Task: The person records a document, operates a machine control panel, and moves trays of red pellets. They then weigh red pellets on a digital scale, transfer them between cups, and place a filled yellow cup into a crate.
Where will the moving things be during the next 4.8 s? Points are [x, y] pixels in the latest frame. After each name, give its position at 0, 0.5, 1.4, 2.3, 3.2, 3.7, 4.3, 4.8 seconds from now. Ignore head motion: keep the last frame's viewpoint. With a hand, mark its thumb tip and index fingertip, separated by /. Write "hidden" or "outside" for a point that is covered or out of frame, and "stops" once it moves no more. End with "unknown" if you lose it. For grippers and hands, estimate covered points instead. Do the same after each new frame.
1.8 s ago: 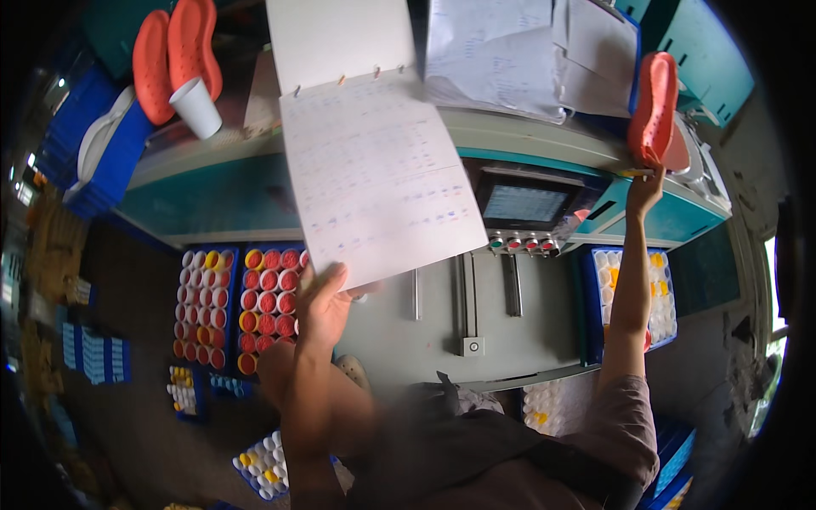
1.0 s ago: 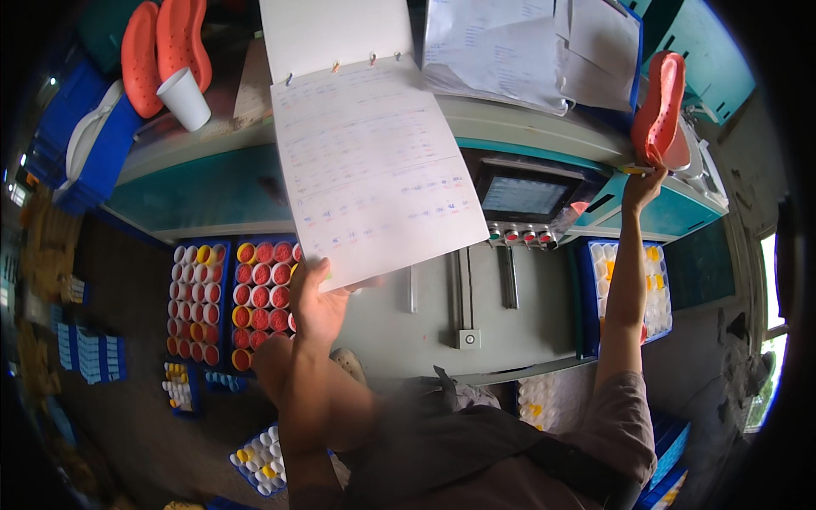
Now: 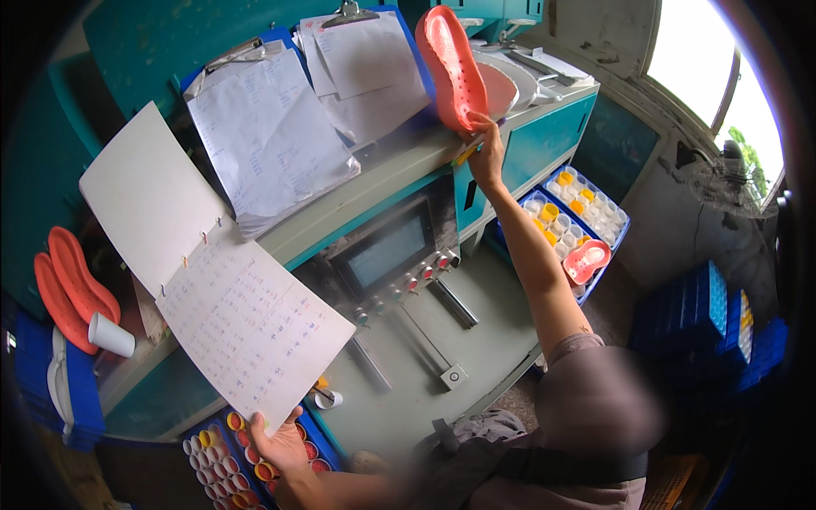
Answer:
white ring-bound notebook: [228, 301] [228, 301] [231, 302] [235, 319] [229, 298] stops
red shoe sole: [453, 71] [452, 70] [452, 72] [454, 73] [452, 77] [379, 153] [334, 218] [333, 218]
purple and white pen with yellow clip: [471, 152] [470, 148] [471, 150] [482, 140] [481, 144] [472, 233] [449, 270] [456, 277]
right hand: [462, 132]/[475, 126] [461, 132]/[476, 127] [464, 131]/[476, 125] [467, 125]/[485, 118] [466, 130]/[484, 127] [443, 220]/[445, 212] [424, 280]/[425, 258] [428, 293]/[434, 257]

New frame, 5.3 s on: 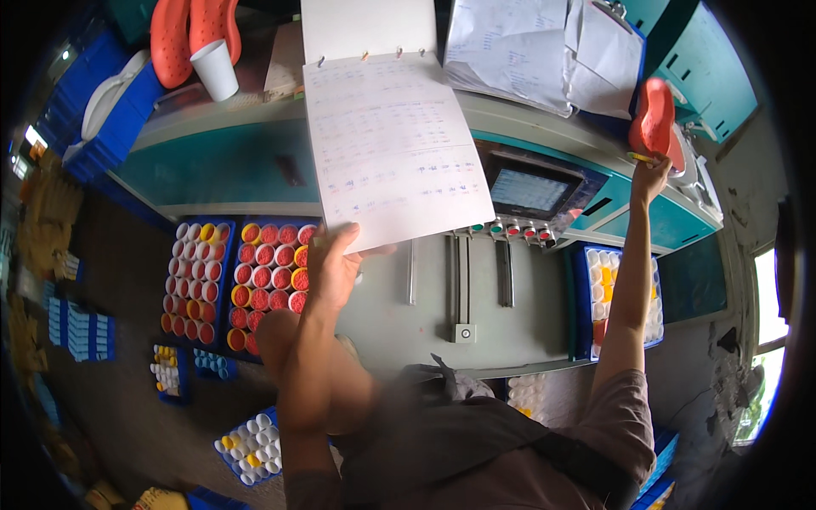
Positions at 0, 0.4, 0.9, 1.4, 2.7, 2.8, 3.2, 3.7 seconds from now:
purple and white pen with yellow clip: [644, 158] [548, 170] [429, 202] [418, 195] [420, 196] [429, 204] stops
left hand: [351, 224]/[367, 204] [364, 224]/[385, 208] [372, 225]/[391, 211] [377, 226]/[394, 211] [381, 227]/[397, 208] [380, 227]/[392, 205] [384, 231]/[392, 210] [383, 231]/[392, 214]
right hand: [641, 147]/[657, 154] [558, 173]/[556, 129] [387, 245]/[378, 211] [387, 227]/[377, 213] [422, 191]/[370, 170] [381, 193]/[366, 192] [372, 202]/[391, 208] [375, 200]/[392, 209]

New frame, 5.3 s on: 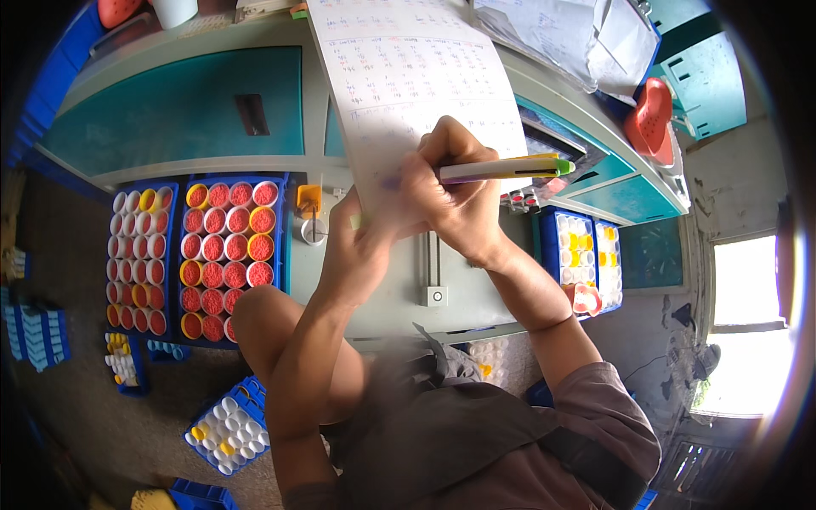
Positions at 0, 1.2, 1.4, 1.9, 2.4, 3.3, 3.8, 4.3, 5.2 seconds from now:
white ring-bound notebook: [411, 79] [370, 57] [363, 55] [341, 51] [340, 49] [350, 52] [346, 51] [348, 53] [353, 55]
purple and white pen with yellow clip: [482, 171] [502, 197] [500, 194] [538, 189] [548, 193] [559, 197] [553, 195] [551, 204] [555, 188]
left hand: [397, 197]/[405, 176] [277, 184]/[298, 165] [272, 182]/[292, 167] [238, 170]/[260, 154] [236, 163]/[252, 147] [254, 171]/[269, 157] [248, 180]/[264, 161] [248, 181]/[264, 162] [254, 179]/[270, 164]
right hand: [401, 160]/[426, 175] [503, 213]/[502, 215] [500, 207]/[499, 210] [536, 203]/[533, 204] [546, 207]/[547, 200] [552, 209]/[563, 196] [546, 209]/[559, 192] [545, 212]/[551, 198] [548, 201]/[559, 183]

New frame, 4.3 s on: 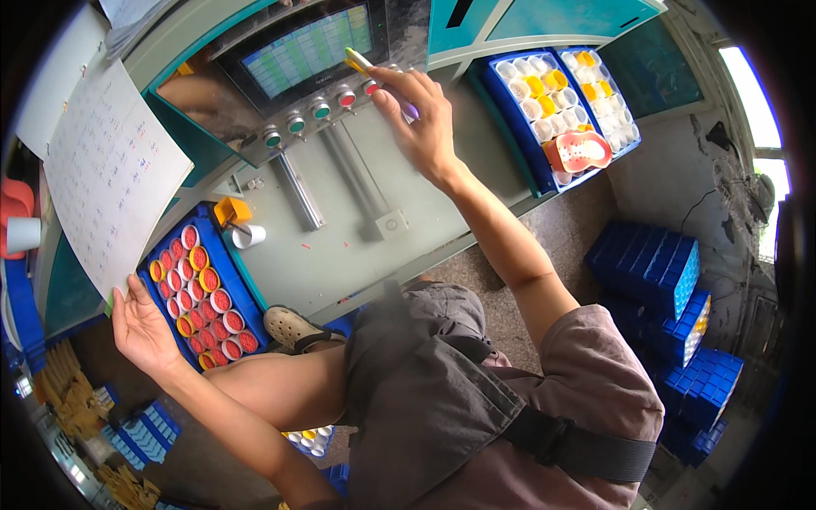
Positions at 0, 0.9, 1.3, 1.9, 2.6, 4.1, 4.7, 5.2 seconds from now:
purple and white pen with yellow clip: [377, 78] [362, 57] [356, 64] [350, 65] [354, 65] [319, 91] [330, 92] [344, 90]
right hand: [374, 95]/[375, 70] [365, 79]/[364, 48] [359, 87]/[358, 56] [355, 87]/[352, 58] [361, 90]/[357, 61] [330, 111]/[319, 85] [336, 110]/[326, 86] [347, 104]/[339, 83]

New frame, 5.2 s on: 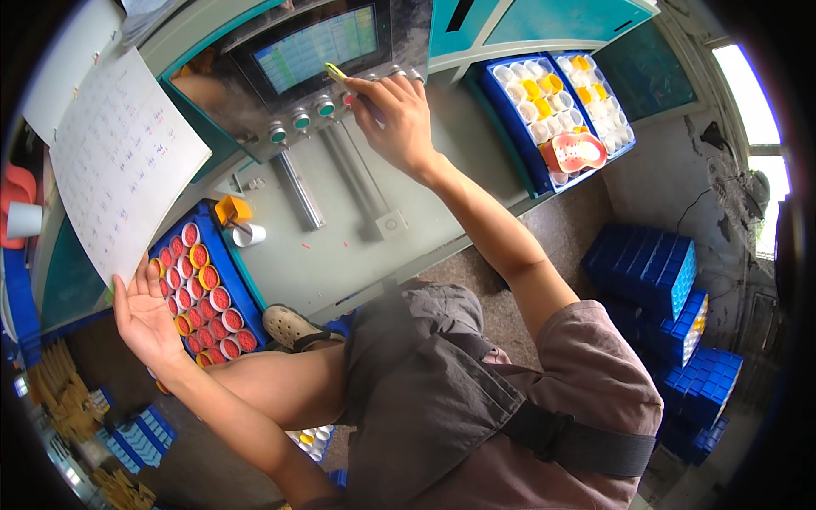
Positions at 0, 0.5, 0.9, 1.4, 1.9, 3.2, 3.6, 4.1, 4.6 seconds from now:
purple and white pen with yellow clip: [351, 87] [333, 74] [341, 81] [343, 84] [353, 76] [371, 72] [386, 51] [389, 71] [308, 82]
right hand: [353, 100]/[346, 79] [342, 93]/[332, 70] [348, 97]/[340, 74] [349, 98]/[341, 76] [362, 90]/[354, 70] [372, 89]/[369, 66] [388, 71]/[388, 49] [392, 82]/[390, 66] [319, 103]/[309, 81]

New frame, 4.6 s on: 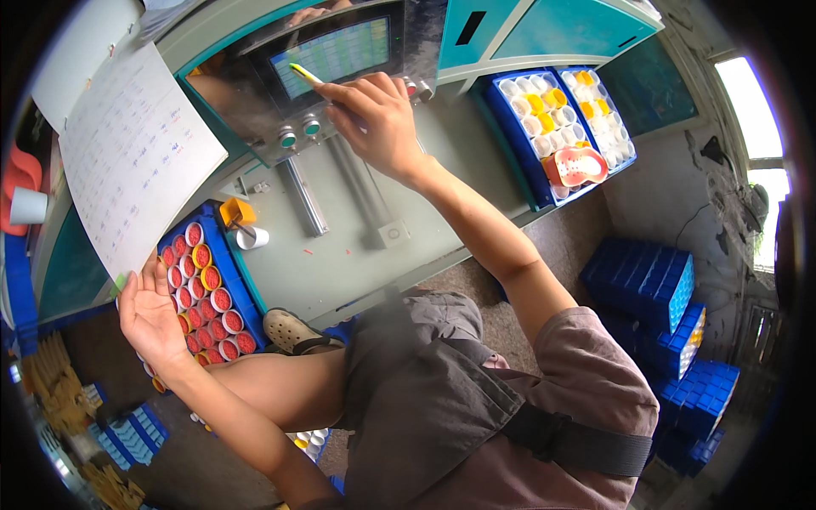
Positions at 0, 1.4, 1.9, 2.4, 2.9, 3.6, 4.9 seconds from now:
white ring-bound notebook: [125, 138] [123, 140] [105, 127] stops
purple and white pen with yellow clip: [323, 89] [362, 94] [374, 95] [396, 83] [406, 48] outside outside
left hand: [126, 276]/[133, 255] [126, 275]/[133, 255] [98, 235]/[102, 211] [132, 235]/[145, 215] [220, 339]/[197, 317] [214, 397]/[210, 381] [215, 431]/[211, 419]
right hand: [332, 111]/[323, 88] [368, 113]/[363, 96] [385, 113]/[378, 96] [401, 103]/[398, 82] [409, 68]/[412, 49] outside outside

